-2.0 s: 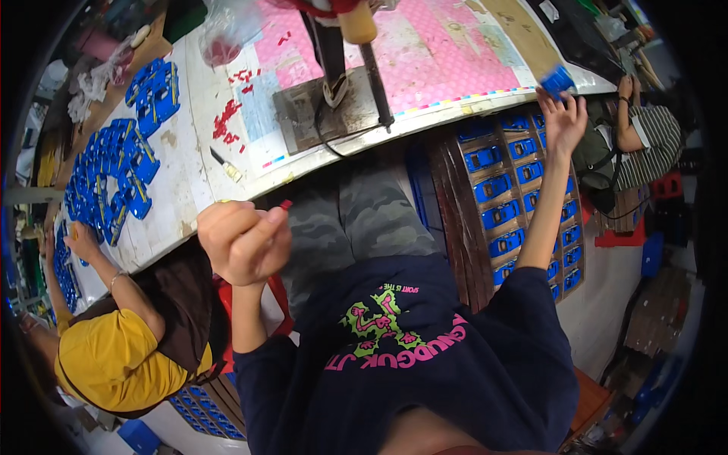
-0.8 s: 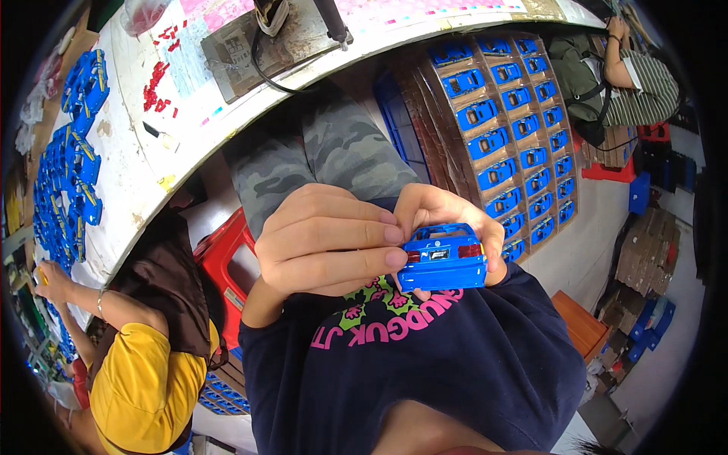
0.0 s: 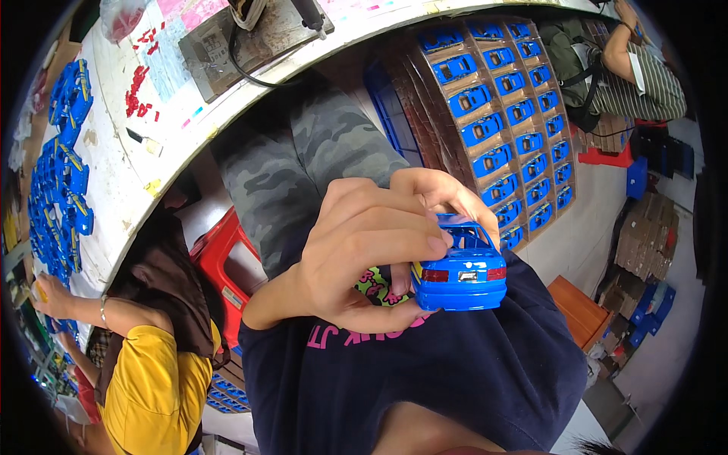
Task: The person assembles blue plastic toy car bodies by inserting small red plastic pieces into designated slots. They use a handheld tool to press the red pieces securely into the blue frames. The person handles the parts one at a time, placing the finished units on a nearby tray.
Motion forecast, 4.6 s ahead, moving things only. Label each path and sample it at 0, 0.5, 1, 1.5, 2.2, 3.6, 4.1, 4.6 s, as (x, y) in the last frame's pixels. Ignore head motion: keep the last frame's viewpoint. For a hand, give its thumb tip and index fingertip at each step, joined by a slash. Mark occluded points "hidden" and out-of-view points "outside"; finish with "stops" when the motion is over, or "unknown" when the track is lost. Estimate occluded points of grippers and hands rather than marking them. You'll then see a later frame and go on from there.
blue toy car body: (460, 267) (398, 180) (374, 91) (380, 30) (390, 32) (391, 35) (393, 35) (388, 53)
left hand: (422, 299)/(433, 249) (382, 216)/(338, 183) (325, 138)/(315, 113) (274, 81)/(315, 59) (250, 78)/(317, 45) (253, 71)/(321, 41) (256, 73)/(322, 40) (298, 83)/(322, 58)
right hand: (506, 271)/(406, 217) (501, 199)/(381, 137) (391, 116)/(384, 75) (376, 65)/(397, 22) (380, 86)/(402, 0) (379, 85)/outside (372, 81)/(410, 2) (371, 95)/(401, 26)

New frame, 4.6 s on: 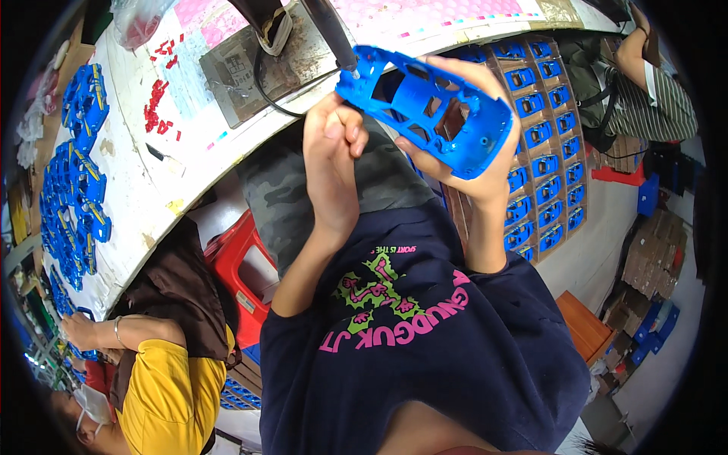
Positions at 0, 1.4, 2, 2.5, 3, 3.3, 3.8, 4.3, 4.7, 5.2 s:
blue toy car body: (425, 109) (419, 233) (391, 228) (202, 239) (106, 146) (112, 163) stops
left hand: (329, 120)/(351, 88) (395, 256)/(394, 208) (375, 253)/(368, 202) (210, 253)/(188, 189) (119, 138)/(99, 141) (169, 130)/(161, 123) (166, 136)/(162, 131) (336, 224)/(331, 224) (365, 168)/(361, 168) (365, 127)/(361, 126)
right hand: (402, 139)/(436, 68) (449, 205)/(394, 194) (420, 208)/(372, 199) (359, 212)/(308, 244) (343, 217)/(314, 239) (339, 221)/(314, 239) (337, 229)/(320, 248) (345, 208)/(328, 235) (367, 154)/(348, 165) (373, 123)/(363, 129)

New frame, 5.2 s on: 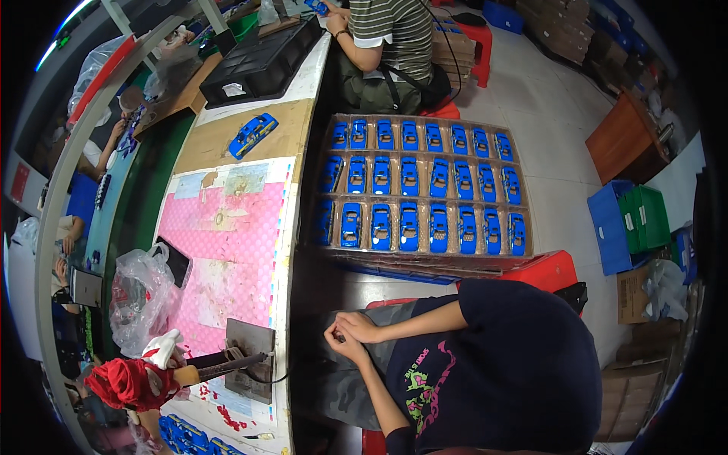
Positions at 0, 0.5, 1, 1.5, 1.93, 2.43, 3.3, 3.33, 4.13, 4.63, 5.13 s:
blue toy car body: (253, 135) (253, 135) (253, 135) (253, 135) (253, 135) (253, 135) (253, 135) (253, 135) (285, 120) (376, 375) (377, 395)
small red plastic piece: hidden hidden hidden hidden hidden hidden hidden hidden (331, 433) (349, 394) (368, 398)
left hand: (339, 323)/(339, 324) (338, 325)/(334, 325) (341, 322)/(337, 322) (341, 310)/(339, 311) (338, 307)/(337, 310) (340, 310)/(339, 311) (355, 329)/(352, 330) (358, 332)/(355, 333) (336, 440)/(325, 432) (353, 401)/(340, 396) (370, 401)/(362, 398)
right hand: (339, 317)/(341, 324) (338, 321)/(341, 325) (344, 318)/(341, 322) (341, 306)/(343, 314) (339, 299)/(340, 308) (342, 307)/(343, 314) (277, 131)/(278, 129) (272, 125)/(275, 125) (298, 104)/(285, 122) (427, 363)/(360, 356) (419, 390)/(353, 379)

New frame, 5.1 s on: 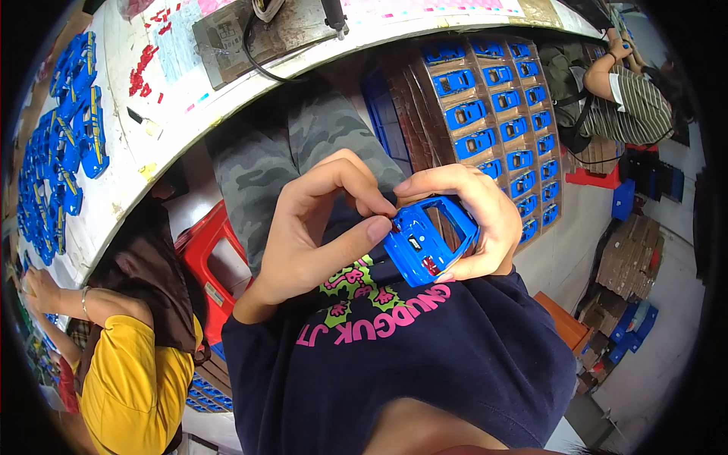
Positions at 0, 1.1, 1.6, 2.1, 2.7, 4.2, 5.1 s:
blue toy car body: (430, 239) (438, 230) (447, 231) (400, 175) (397, 70) (412, 28) (410, 23)
small red plastic piece: (394, 225) (416, 225) hidden hidden hidden hidden hidden
left hand: (388, 229)/(388, 216) (394, 242)/(398, 189) (402, 259)/(423, 225) (355, 170)/(338, 146) (319, 109)/(331, 100) (301, 75)/(333, 44) (303, 69)/(337, 42)
right hand: (436, 278)/(413, 184) (454, 281)/(408, 197) (462, 275)/(408, 200) (441, 147)/(368, 146) (389, 102)/(392, 83) (373, 72)/(408, 7) (374, 75)/(407, 11)

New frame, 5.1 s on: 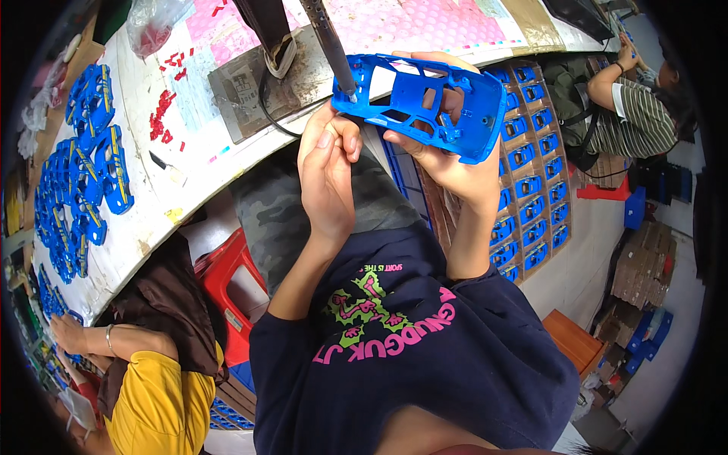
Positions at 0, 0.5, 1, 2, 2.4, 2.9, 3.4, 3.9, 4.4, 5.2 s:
blue toy car body: (419, 105) (419, 105) (421, 108) (183, 207) (124, 62) (122, 74) stops
left hand: (321, 132)/(350, 98) (322, 131)/(350, 95) (326, 130)/(356, 99) (152, 214)/(160, 180) (132, 45)/(103, 62) (149, 67)/(143, 64) (171, 61)/(168, 62) (169, 61)/(167, 60) (167, 61)/(164, 60) (159, 63)/(160, 62)
right hand: (386, 138)/(415, 71) (389, 138)/(417, 74) (390, 136)/(417, 71) (345, 215)/(342, 202) (345, 205)/(342, 196) (346, 204)/(342, 199) (347, 203)/(344, 199) (316, 278)/(309, 275) (330, 339)/(322, 336) (305, 328)/(297, 320)

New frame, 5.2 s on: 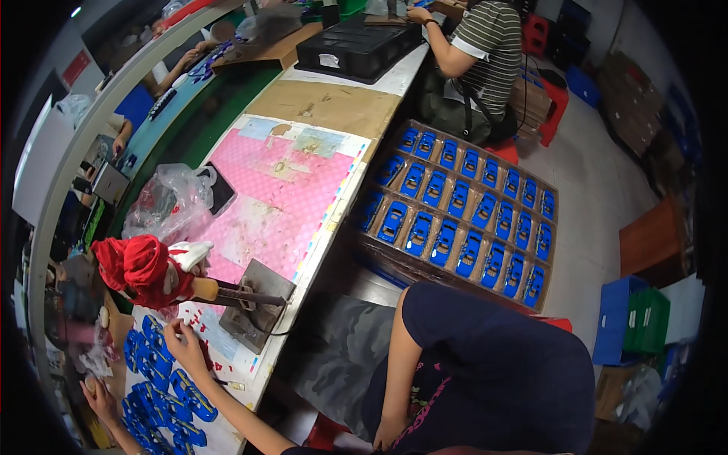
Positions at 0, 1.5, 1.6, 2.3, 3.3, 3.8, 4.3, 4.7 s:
left hand: (179, 330)/(178, 328) (199, 322)/(193, 318) (198, 321)/(194, 318) (197, 325)/(192, 326) unknown
right hand: (399, 442)/(389, 441) (346, 423)/(360, 431) (345, 422)/(359, 431) (342, 418)/(356, 429) (342, 416)/(356, 428) unknown

